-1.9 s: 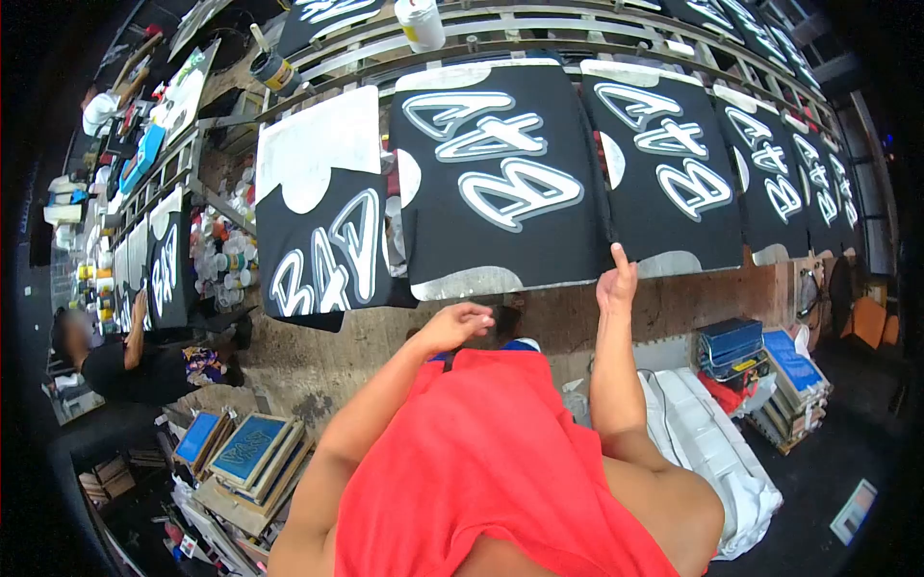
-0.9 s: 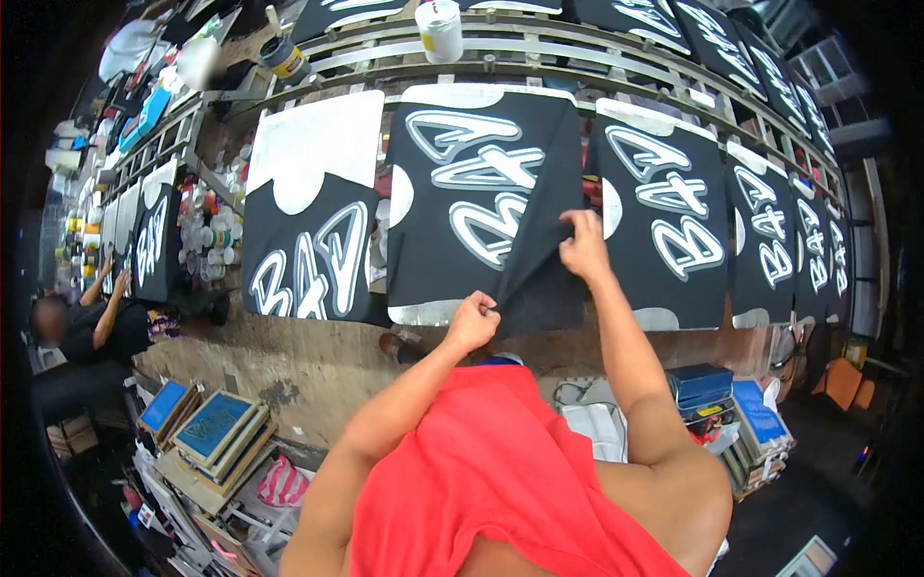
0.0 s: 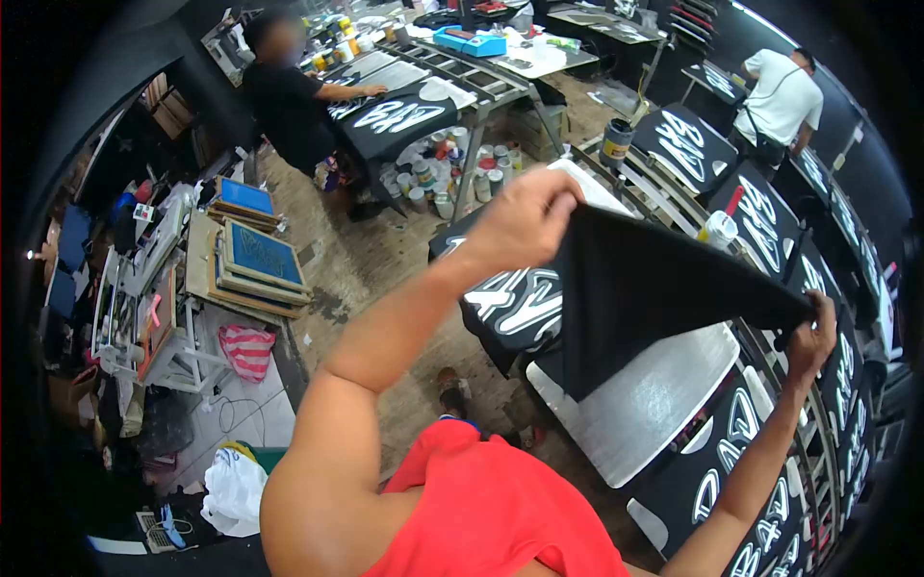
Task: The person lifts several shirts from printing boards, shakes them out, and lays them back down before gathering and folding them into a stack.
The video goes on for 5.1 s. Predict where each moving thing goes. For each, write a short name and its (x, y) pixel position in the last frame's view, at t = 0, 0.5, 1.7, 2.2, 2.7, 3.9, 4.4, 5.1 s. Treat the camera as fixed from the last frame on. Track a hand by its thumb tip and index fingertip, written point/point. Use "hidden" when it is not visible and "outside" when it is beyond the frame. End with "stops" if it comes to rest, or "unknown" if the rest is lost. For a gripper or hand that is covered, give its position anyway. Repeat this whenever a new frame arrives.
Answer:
black shirt with white BAD print: (657, 288) (623, 227) (552, 368) (530, 379) (528, 374) (611, 398) stops
black shirt with white BAD print: (715, 469) (715, 469) (715, 469) (715, 469) (715, 469) (715, 469) (715, 469) (736, 480)
left hand: (572, 206)/(578, 205) (309, 35)/(326, 17) (378, 302)/(387, 308) (365, 350)/(372, 355) (382, 360)/(390, 364) (589, 524)/(589, 516) (643, 497)/(623, 493) (722, 544)/(728, 520)

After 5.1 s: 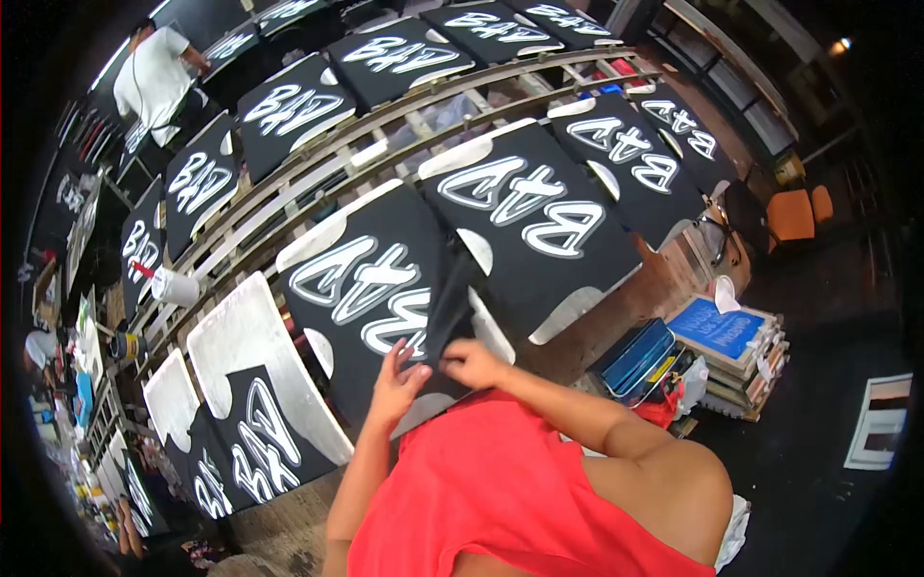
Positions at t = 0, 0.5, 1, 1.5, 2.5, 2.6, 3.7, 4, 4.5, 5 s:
black shirt with white BAD print: (378, 303) (386, 291) (373, 323) (256, 341) (389, 369) (398, 375) (399, 380) (395, 388) (399, 391) (429, 366)
left hand: (425, 368)/(405, 343) (476, 311)/(474, 306) (358, 381)/(349, 371) unknown
right hand: (446, 358)/(447, 357) (480, 298)/(473, 253) (453, 200)/(441, 192) (449, 107)/(424, 101) (514, 320)/(489, 279) (518, 326)/(495, 289) (546, 278)/(533, 250) (555, 253)/(547, 229) (555, 245)/(551, 204) (579, 263)/(580, 222)

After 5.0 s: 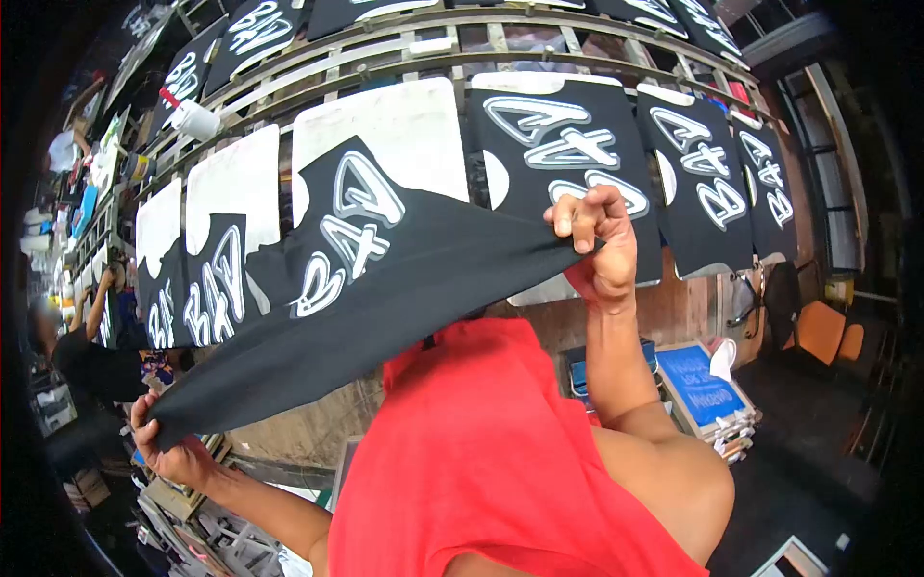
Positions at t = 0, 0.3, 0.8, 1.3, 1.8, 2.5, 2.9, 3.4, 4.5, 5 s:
black shirt with white BAD print: (375, 274) (380, 278) (383, 276) (381, 284) (385, 301) (263, 132) (212, 138) (341, 269) (389, 236) (398, 235)
left hand: (163, 419)/(154, 423) (150, 436)/(144, 436) (143, 427)/(137, 427) (140, 424)/(128, 425) (139, 424)/(121, 425) unknown
right hand: (569, 237)/(590, 189) (589, 251)/(609, 267) (581, 271)/(609, 283) (587, 269)/(610, 281) (624, 302)/(630, 311) outside (707, 134)/(731, 170) (494, 425)/(501, 438) (543, 400)/(540, 394) (540, 405)/(542, 397)

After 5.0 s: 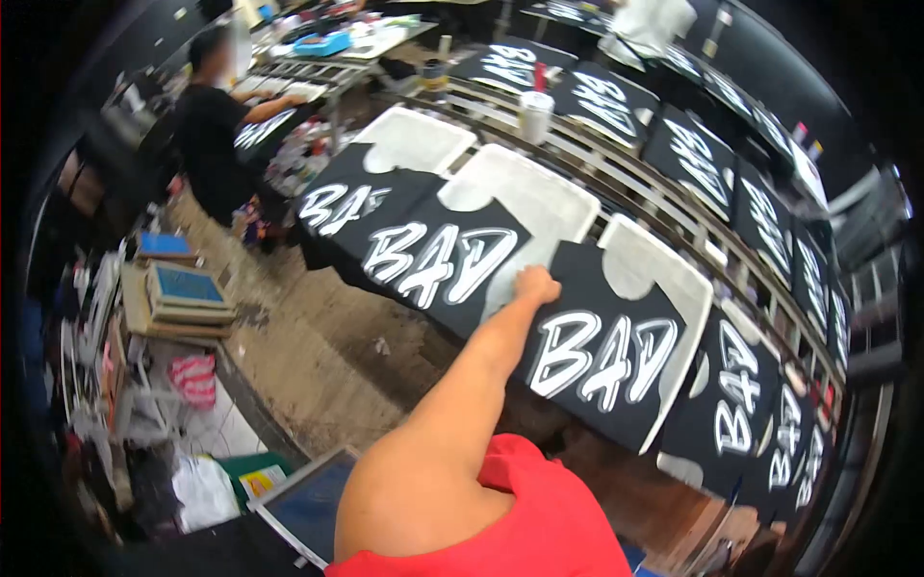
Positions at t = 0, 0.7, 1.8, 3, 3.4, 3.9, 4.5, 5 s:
black shirt with white BAD print: (733, 392) (733, 392) (733, 392) (733, 392) (732, 405) (726, 407) (717, 409) (705, 404)
left hand: (550, 282)/(540, 275) (542, 240)/(541, 234) (728, 475)/(743, 457) (526, 517)/(515, 511) (612, 488)/(605, 487) (725, 451)/(705, 430) (677, 444)/(675, 445) (687, 462)/(681, 461)
right hand: (624, 542)/(627, 537) (641, 532)/(645, 527) (768, 489)/(768, 462) (735, 497)/(709, 495) (750, 478)/(742, 476) (713, 472)/(708, 460) (716, 485)/(710, 481) (737, 383)/(739, 378)

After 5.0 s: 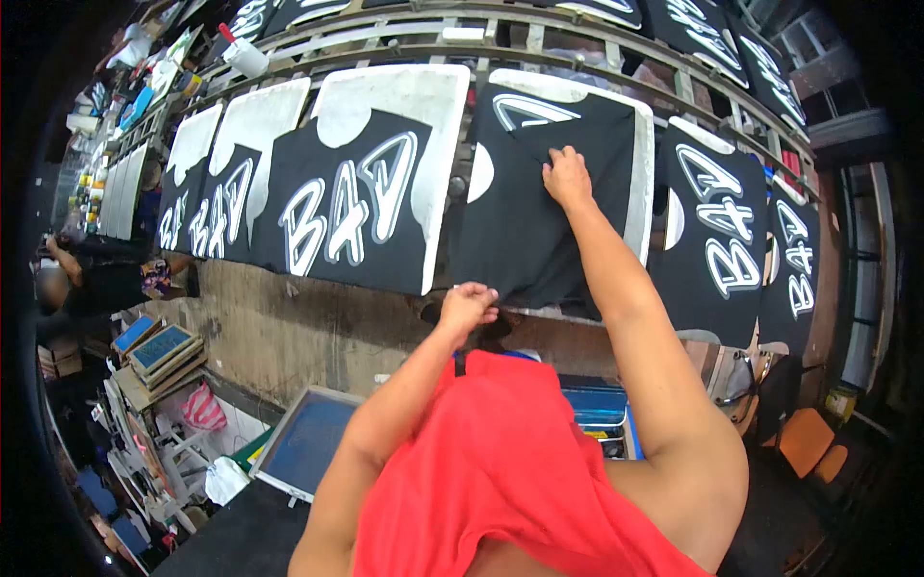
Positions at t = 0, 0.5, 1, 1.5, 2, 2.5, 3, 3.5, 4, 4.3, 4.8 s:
black shirt with white BAD print: (541, 202) (473, 181) (492, 87) (460, 22) (418, 259) (459, 314) (511, 255) stops
left hand: (493, 289)/(489, 289) (306, 199)/(307, 191) unknown
right hand: (545, 159)/(549, 151) (646, 26)/(651, 25) unknown

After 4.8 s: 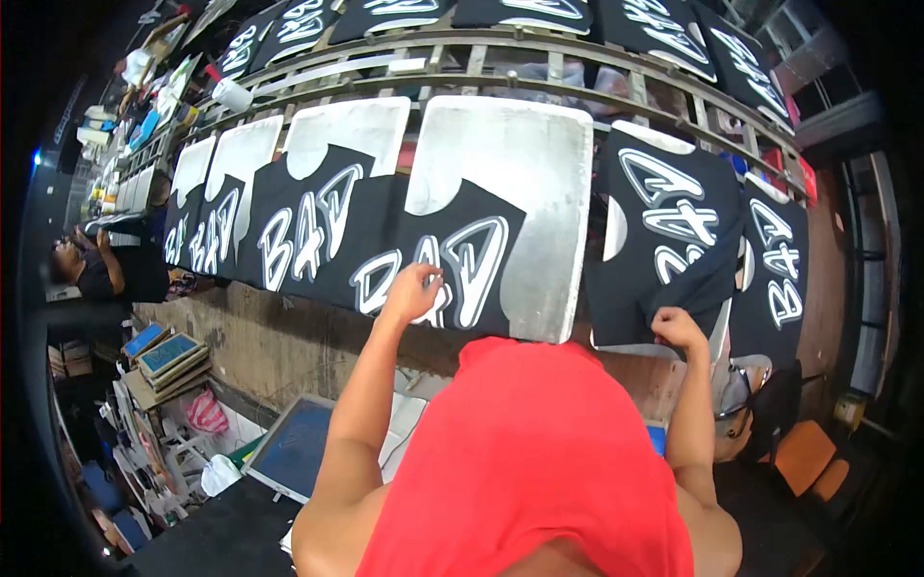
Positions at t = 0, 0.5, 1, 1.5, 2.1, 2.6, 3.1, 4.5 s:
black shirt with white BAD print: (440, 274) (440, 274) (452, 272) (443, 274) (419, 267) (382, 285) (272, 330) (308, 228)
left hand: (439, 277)/(437, 271) (484, 227)/(484, 218) (383, 185)/(379, 160) (368, 184)/(366, 178) (368, 181)/(366, 178) (278, 262)/(281, 255) (185, 328)/(186, 323) (273, 162)/(274, 157)
right hand: (653, 321)/(657, 326) (705, 326)/(715, 325) (709, 351)/(719, 339) (586, 261)/(589, 247) (500, 207)/(507, 193) (480, 238)/(482, 226) (323, 362)/(310, 346) (351, 154)/(365, 148)

